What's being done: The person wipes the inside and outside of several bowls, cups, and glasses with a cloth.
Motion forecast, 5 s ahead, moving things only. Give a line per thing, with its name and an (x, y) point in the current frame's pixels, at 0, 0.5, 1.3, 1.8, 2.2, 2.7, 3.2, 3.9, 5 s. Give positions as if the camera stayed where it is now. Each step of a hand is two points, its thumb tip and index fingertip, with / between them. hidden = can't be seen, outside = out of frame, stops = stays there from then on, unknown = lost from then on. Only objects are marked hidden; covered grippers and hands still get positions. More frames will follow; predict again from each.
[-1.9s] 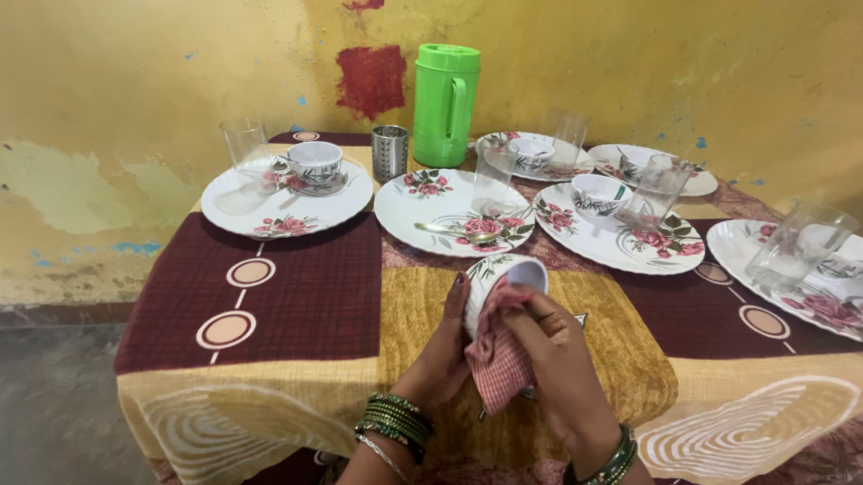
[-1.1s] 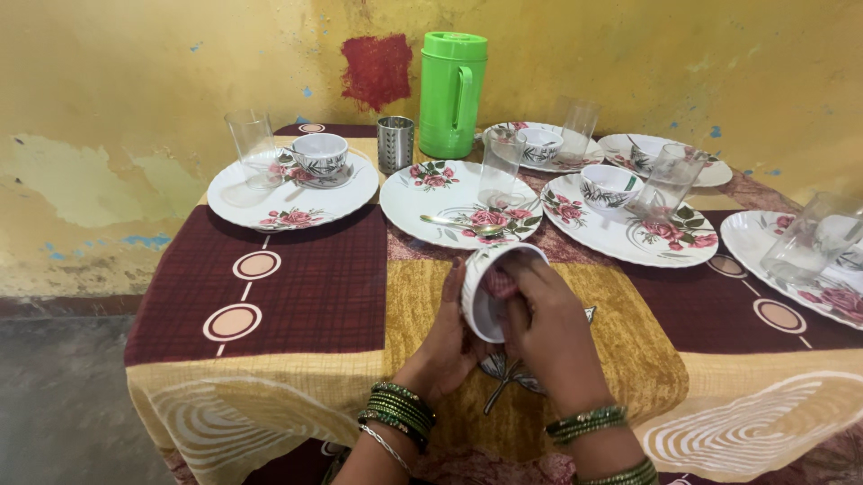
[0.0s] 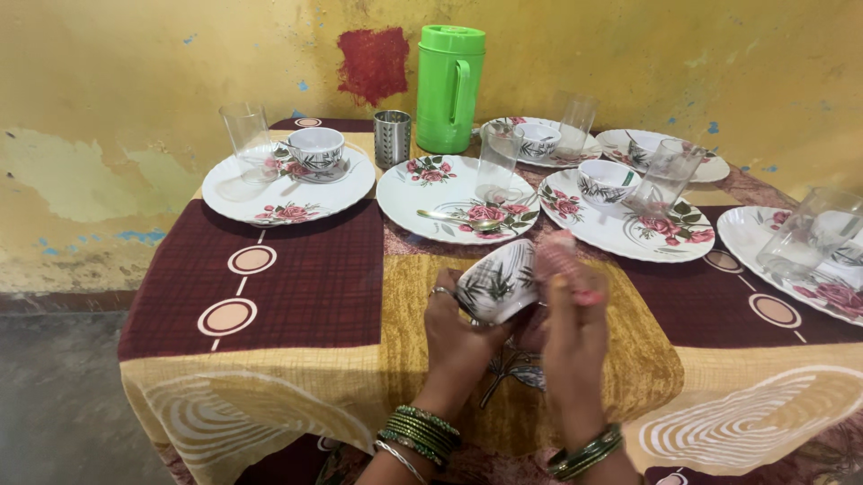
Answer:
white bowl with leaf pattern: (500, 282) (505, 297) (470, 301) (485, 300) (502, 291) (519, 294) (514, 275) (501, 302) (520, 299)
red checked cloth: (557, 269) (542, 256) (496, 263) (519, 261) (545, 296) (563, 274) (497, 286) (512, 271) (549, 337)
left hand: (520, 312)/(480, 276) (512, 322)/(480, 303) (501, 305)/(475, 298) (516, 314)/(476, 299) (518, 324)/(480, 282) (538, 355)/(530, 314) (514, 334)/(514, 327) (514, 345)/(518, 331) (537, 358)/(536, 322)
right hand: (564, 280)/(558, 267) (543, 265)/(539, 247) (491, 309)/(482, 280) (513, 302)/(511, 272) (563, 279)/(540, 267) (528, 313)/(564, 264) (489, 326)/(480, 308) (504, 306)/(499, 290) (553, 292)/(536, 283)

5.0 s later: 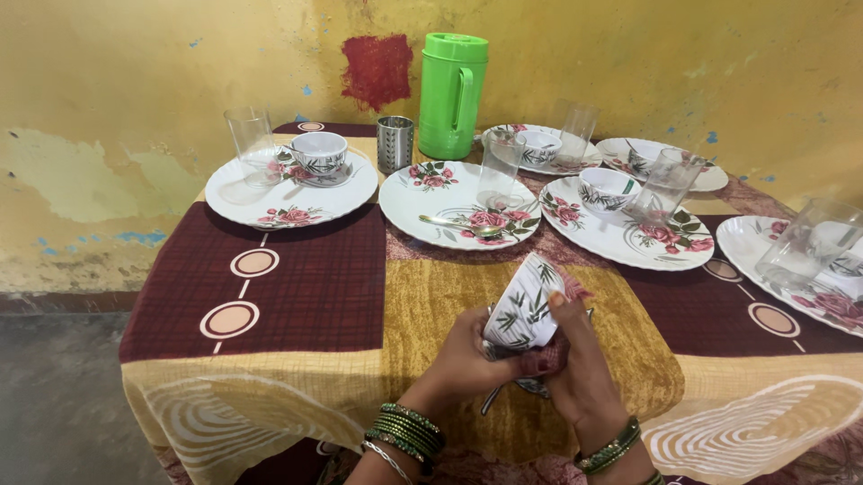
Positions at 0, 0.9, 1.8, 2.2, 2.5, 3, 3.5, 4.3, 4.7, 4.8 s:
white bowl with leaf pattern: (525, 304) (515, 319) (523, 288) (517, 325) (501, 330) (489, 293) (475, 292) (464, 288) (447, 286) (443, 285)
red checked cloth: (553, 342) (541, 266) (486, 298) (540, 270) (519, 275) (548, 276) (513, 270) (494, 291) (492, 297) (481, 298)
left hand: (541, 363)/(541, 327) (531, 364)/(535, 333) (521, 349)/(523, 316) (524, 370)/(532, 348) (526, 366)/(527, 344) (504, 312)/(497, 297) (479, 303)/(484, 282) (461, 302)/(474, 293) (419, 279)/(449, 266) (413, 276)/(444, 266)
right hand: (558, 298)/(540, 288) (546, 289)/(536, 275) (484, 336)/(475, 325) (542, 285)/(538, 270) (507, 303)/(509, 282) (538, 293)/(557, 265) (520, 297)/(515, 278) (501, 319)/(493, 309) (490, 318)/(491, 304) (483, 328)/(482, 308)

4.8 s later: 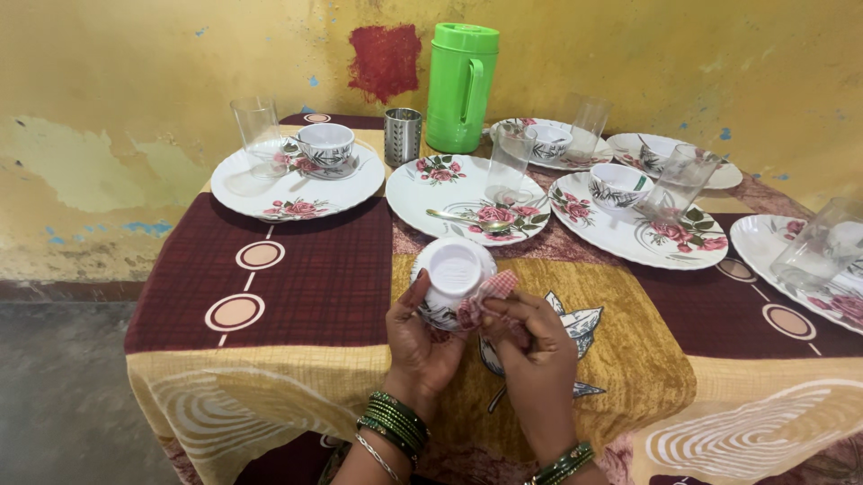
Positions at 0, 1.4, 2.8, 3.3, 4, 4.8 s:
white bowl with leaf pattern: (452, 282) (510, 280) (511, 293) (466, 262) (450, 179) (432, 172)
red checked cloth: (491, 295) (491, 333) hidden (580, 282) (567, 282) (554, 286)
left hand: (422, 272)/(453, 262) (460, 275)/(513, 287) (480, 281)/(499, 275) (431, 258)/(465, 253) (424, 170)/(432, 176) (437, 195)/(417, 176)
right hand: (493, 325)/(492, 305) (512, 340)/(489, 319) (511, 325)/(517, 311) (585, 284)/(588, 268) (563, 299)/(559, 288) (549, 307)/(547, 292)

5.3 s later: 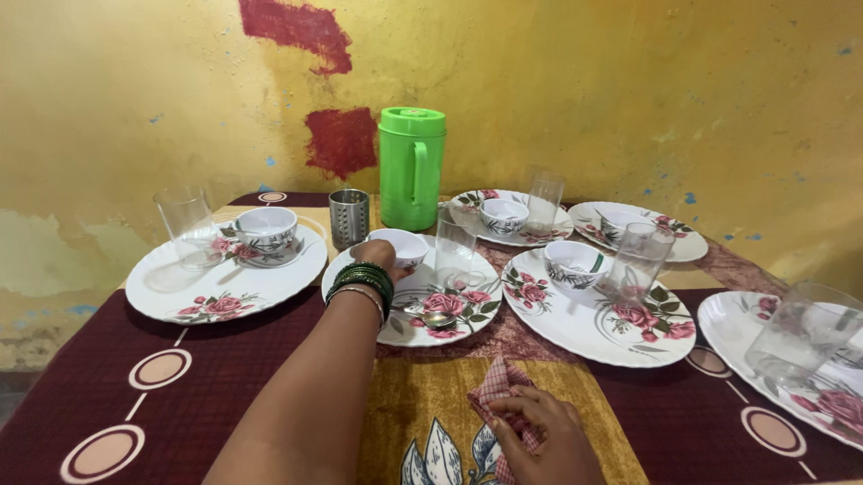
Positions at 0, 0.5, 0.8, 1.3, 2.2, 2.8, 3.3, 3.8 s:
red checked cloth: (503, 396) (503, 398) (507, 395) (505, 395) (457, 264) (479, 275) (475, 284) (508, 276)
steel spoon: (415, 315) (415, 315) (415, 315) (429, 297) (432, 280) (459, 293) (458, 286) (457, 280)
left hand: (415, 262)/(388, 271) (406, 265)/(379, 249) (418, 291)/(402, 279) (407, 291)/(412, 297) (430, 281)/(431, 280) (449, 299)/(446, 295) (449, 299)/(446, 294) (439, 292)/(439, 299)
right hand: (496, 428)/(495, 406) (497, 425)/(497, 407) (503, 425)/(501, 406) (509, 424)/(503, 408) (456, 287)/(457, 273) (471, 290)/(479, 280) (471, 301)/(477, 290) (511, 273)/(514, 278)

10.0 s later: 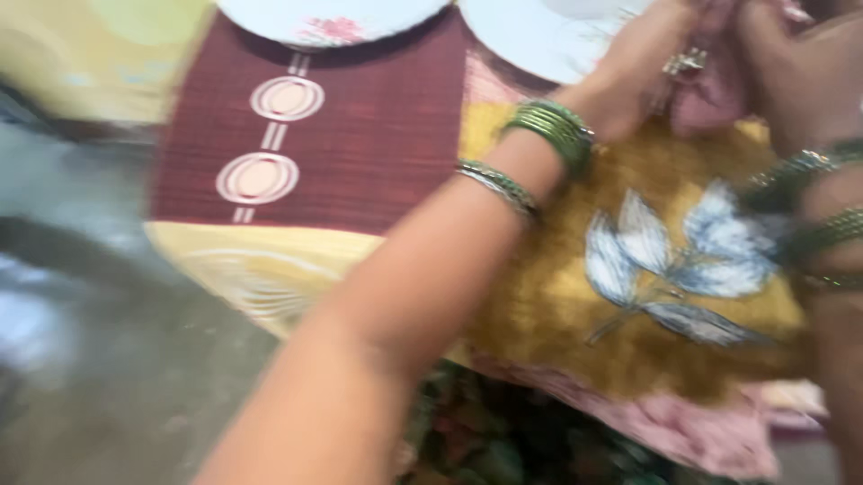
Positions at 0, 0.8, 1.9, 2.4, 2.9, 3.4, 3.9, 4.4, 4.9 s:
red checked cloth: (711, 74) (697, 50) (714, 40) outside outside (658, 23) outside outside outside
steel spoon: (681, 65) (675, 30) (703, 18) (697, 12) (654, 27) outside outside outside outside
left hand: (691, 14)/(709, 32) outside outside/(703, 12) outside/(682, 51) outside/(689, 3) outside outside outside outside
right hand: (765, 16)/(764, 6) (669, 43)/(690, 22) outside outside (700, 17)/outside (648, 77)/(649, 57) outside (733, 3)/outside outside

